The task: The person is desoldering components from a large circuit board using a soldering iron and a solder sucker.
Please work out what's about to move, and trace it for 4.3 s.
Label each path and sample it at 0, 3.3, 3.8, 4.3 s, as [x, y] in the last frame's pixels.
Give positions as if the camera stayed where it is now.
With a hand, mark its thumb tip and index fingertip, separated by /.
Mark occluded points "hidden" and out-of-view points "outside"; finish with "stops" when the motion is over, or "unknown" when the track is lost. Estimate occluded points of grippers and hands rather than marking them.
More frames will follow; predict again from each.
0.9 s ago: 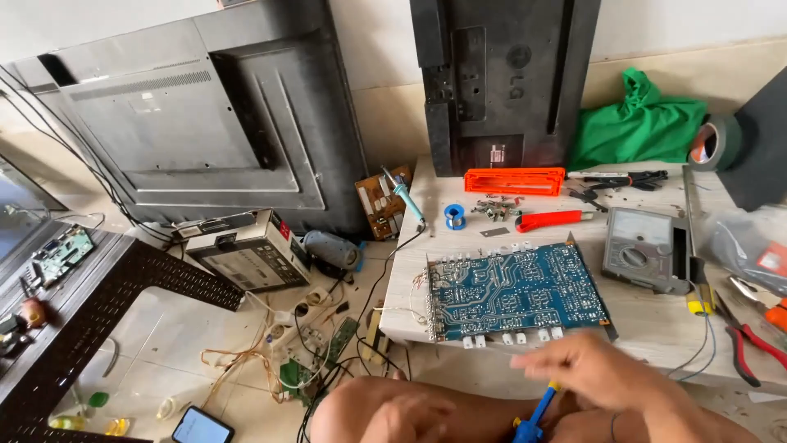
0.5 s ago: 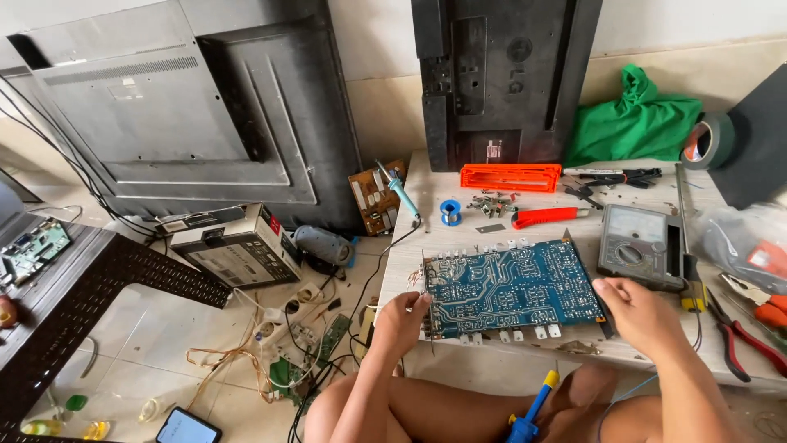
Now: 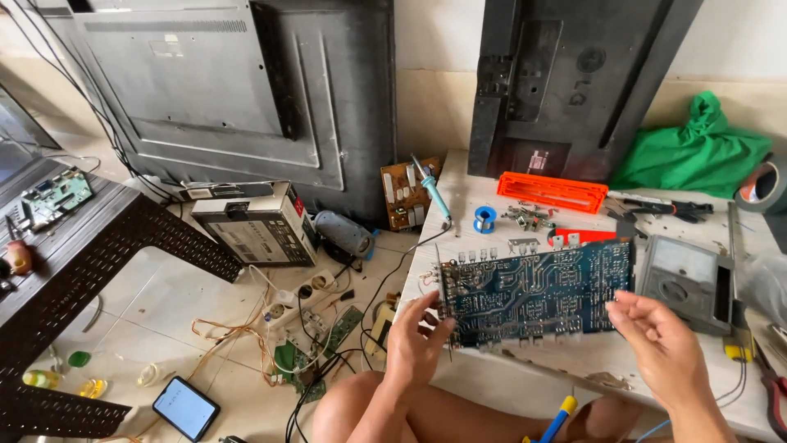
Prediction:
large blue and red circuit board: [536, 294] [450, 278] [526, 309] [536, 347]
left hand: [451, 320]/[437, 293] [396, 306]/[399, 300] [404, 310]/[398, 297] [403, 337]/[402, 316]

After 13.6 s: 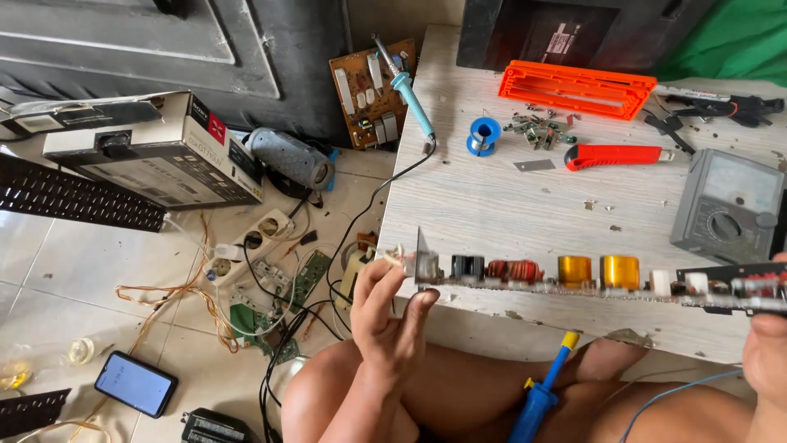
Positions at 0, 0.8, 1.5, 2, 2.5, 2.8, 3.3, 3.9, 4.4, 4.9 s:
large blue and red circuit board: [603, 285] [549, 267] [555, 259] stops
light blue soldering iron: [403, 85] [403, 85] [403, 85] [391, 63] [583, 328] outside outside [744, 335] [645, 342] [772, 147]
blue spool of solder wire: [483, 137] [483, 137] [483, 137] [483, 137] [483, 137] [483, 137] [488, 131] [519, 324] [531, 356] [455, 223]
left hand: [425, 293]/[403, 267] [444, 265]/[428, 235] [446, 118]/[439, 123] [397, 82]/[391, 109] [555, 404]/[535, 363] outside [512, 136]/[497, 109] [527, 319]/[533, 303] [574, 392]/[563, 354] [499, 236]/[479, 214]
right hand: [761, 313]/[784, 268] [669, 266]/[676, 302] [702, 250]/[680, 259] [708, 237]/[691, 240] [575, 386]/[599, 395] [774, 435]/[783, 396] outside [742, 402]/[719, 354] [596, 382]/[641, 383] outside

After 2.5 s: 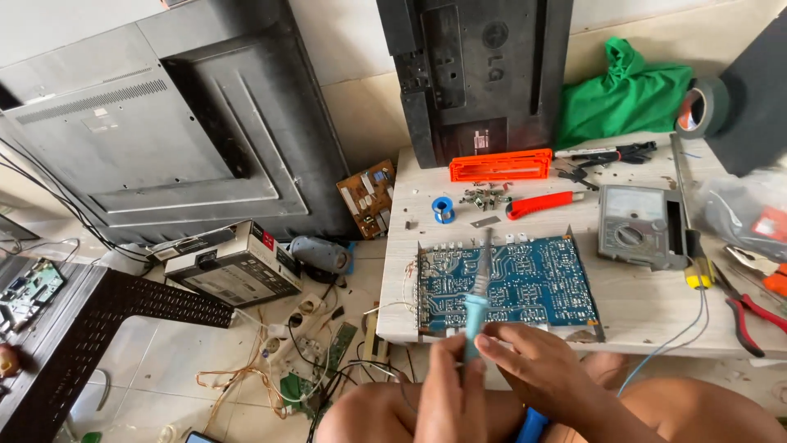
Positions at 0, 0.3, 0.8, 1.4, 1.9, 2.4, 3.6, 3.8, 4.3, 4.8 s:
light blue soldering iron: [476, 305] [625, 297] [688, 248] [560, 286] [523, 310] [663, 174] [534, 281] [532, 282] [527, 289] [518, 284]
blue spool of solder wire: [443, 210] [443, 210] [444, 206] [464, 326] [473, 346] [404, 262] [433, 299] stops
left hand: [471, 361]/[462, 341] [551, 359]/[546, 351] [456, 206]/[444, 191] [453, 313]/[461, 304] [494, 358]/[482, 333] [422, 261]/[410, 251] [439, 290]/[428, 278] stops
right hand: [496, 356]/[485, 341] [590, 343]/[589, 318] [750, 271]/[706, 252] [574, 329]/[564, 306] [514, 352]/[526, 338] [730, 265]/[739, 280] [555, 284]/[552, 275] [550, 285]/[548, 279] [542, 294]/[543, 285] [533, 289]/[533, 281]

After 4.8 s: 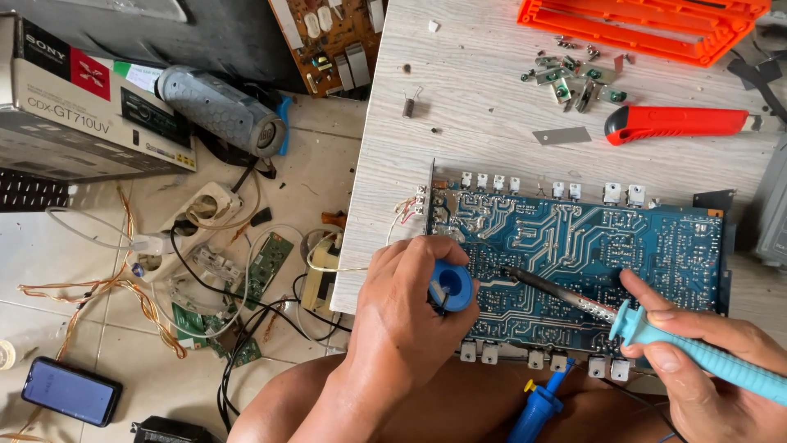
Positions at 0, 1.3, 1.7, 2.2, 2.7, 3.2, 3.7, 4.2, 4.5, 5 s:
light blue soldering iron: [636, 324] [665, 312] [641, 321] [632, 324] [631, 326] [630, 324] [634, 325] [630, 327] stops
right hand: [665, 342]/[663, 320] [694, 340]/[710, 306] [667, 342]/[670, 321] [657, 340]/[659, 323] [653, 337]/[656, 323] [656, 340]/[657, 324] [661, 340]/[665, 326] [660, 344]/[660, 325] [658, 343]/[661, 323] [651, 341]/[654, 320]

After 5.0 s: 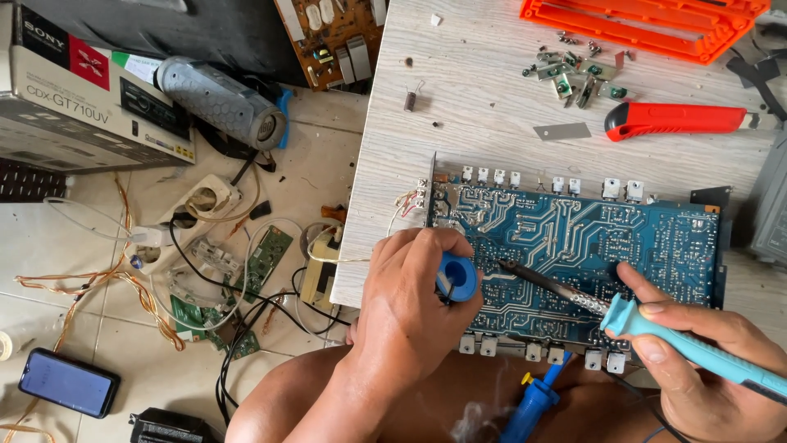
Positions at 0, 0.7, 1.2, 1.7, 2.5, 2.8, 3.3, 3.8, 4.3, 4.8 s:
light blue soldering iron: [623, 317] [624, 318] [639, 314] [631, 317] [631, 319] [626, 319] [623, 318] [631, 319] [623, 317] [696, 308]
blue spool of solder wire: [456, 278] [459, 277] [459, 275] [462, 277] [463, 277] [467, 279] [466, 279] [468, 278] [470, 277] [316, 232]
left hand: [474, 279]/[463, 256] [473, 279]/[465, 255] [477, 272]/[462, 250] [480, 281]/[470, 256] [479, 280]/[470, 258] [481, 281]/[472, 258] [481, 281]/[472, 258] [480, 285]/[474, 257] [483, 281]/[476, 255] [365, 217]/[330, 207]
right hand: [649, 333]/[652, 313] [656, 333]/[657, 317] [668, 336]/[675, 319] [664, 332]/[661, 315] [661, 335]/[660, 318] [653, 332]/[656, 315] [647, 335]/[653, 314] [654, 336]/[655, 318] [650, 336]/[653, 313] [758, 370]/[743, 317]

